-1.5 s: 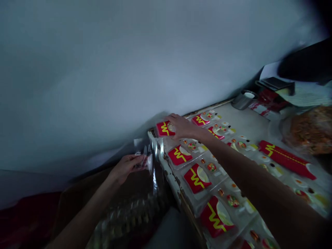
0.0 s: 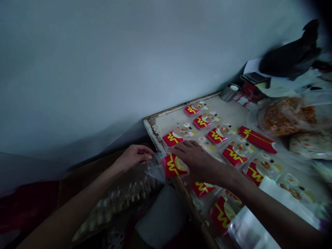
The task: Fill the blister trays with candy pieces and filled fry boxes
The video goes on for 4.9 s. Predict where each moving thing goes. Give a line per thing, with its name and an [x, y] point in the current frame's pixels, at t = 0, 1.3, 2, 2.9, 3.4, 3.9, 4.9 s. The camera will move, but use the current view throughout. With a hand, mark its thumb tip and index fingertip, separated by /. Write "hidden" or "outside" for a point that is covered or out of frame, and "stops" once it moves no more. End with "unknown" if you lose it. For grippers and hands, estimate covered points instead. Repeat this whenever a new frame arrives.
blister tray with red fry box and candy: [177, 165] [154, 172] [136, 169] hidden hidden hidden hidden
clear plastic bag: [151, 170] [132, 152] [121, 160] hidden hidden hidden hidden
clear plastic bag: [270, 218] [270, 218] [270, 218] [270, 218] [270, 218] [270, 227] [162, 184]
left hand: [153, 157]/[153, 155] [137, 176]/[147, 163] [132, 162]/[135, 161] [133, 159]/[134, 156] unknown
right hand: [182, 178]/[169, 153] [139, 175]/[149, 154] [135, 182]/[144, 150] [146, 165]/[143, 167] [150, 192]/[149, 185] [282, 215]/[287, 208] [199, 150]/[195, 139]

